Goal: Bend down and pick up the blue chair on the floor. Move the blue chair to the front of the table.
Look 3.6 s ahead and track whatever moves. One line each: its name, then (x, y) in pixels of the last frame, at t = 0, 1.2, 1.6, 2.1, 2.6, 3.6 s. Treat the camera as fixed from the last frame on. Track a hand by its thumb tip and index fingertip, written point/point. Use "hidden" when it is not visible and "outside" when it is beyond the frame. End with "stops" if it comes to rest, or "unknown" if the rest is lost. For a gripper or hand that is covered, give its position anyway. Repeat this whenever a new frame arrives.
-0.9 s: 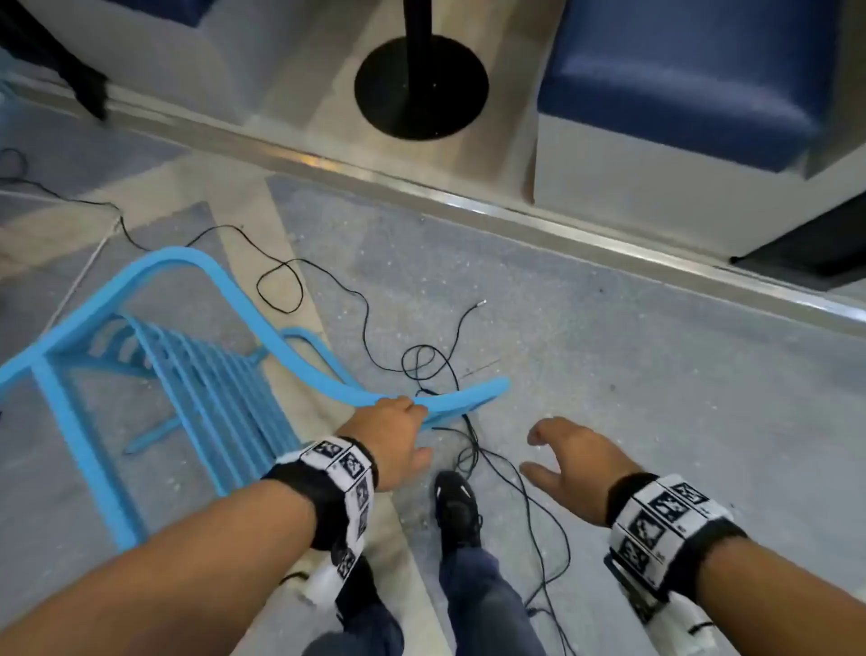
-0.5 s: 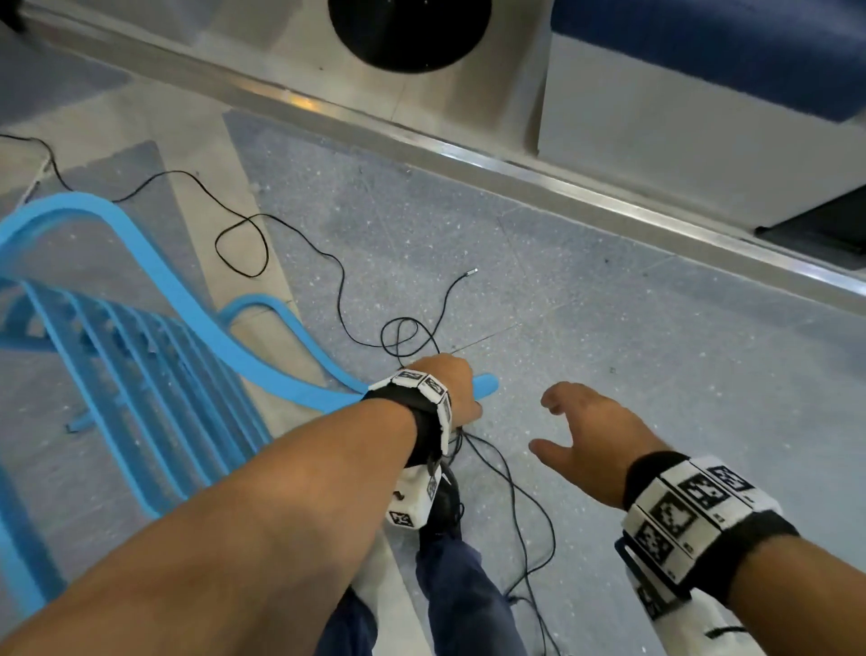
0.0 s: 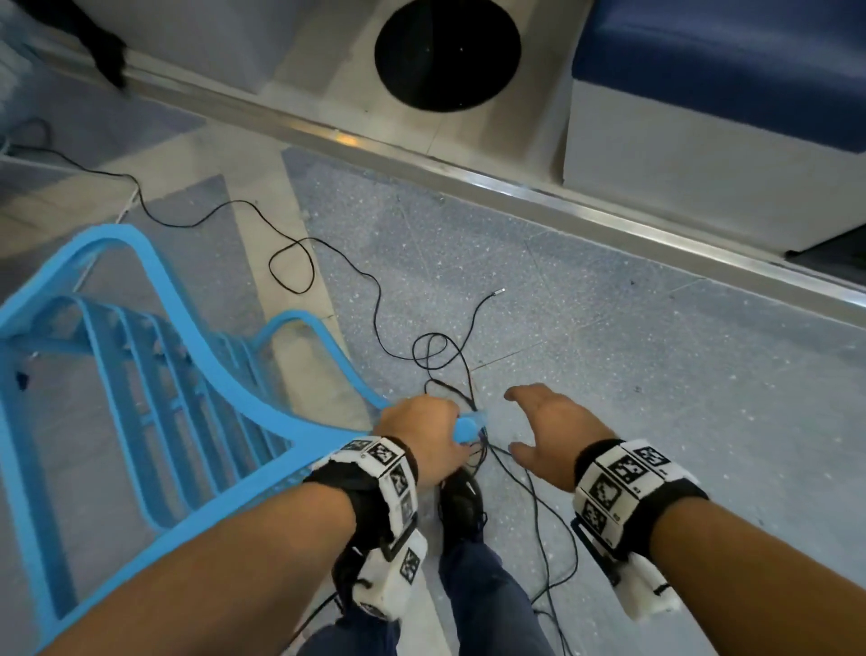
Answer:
blue plastic slatted armchair: (176, 413) outside outside outside outside outside
right hand: (509, 441)/(504, 390) outside outside outside outside outside

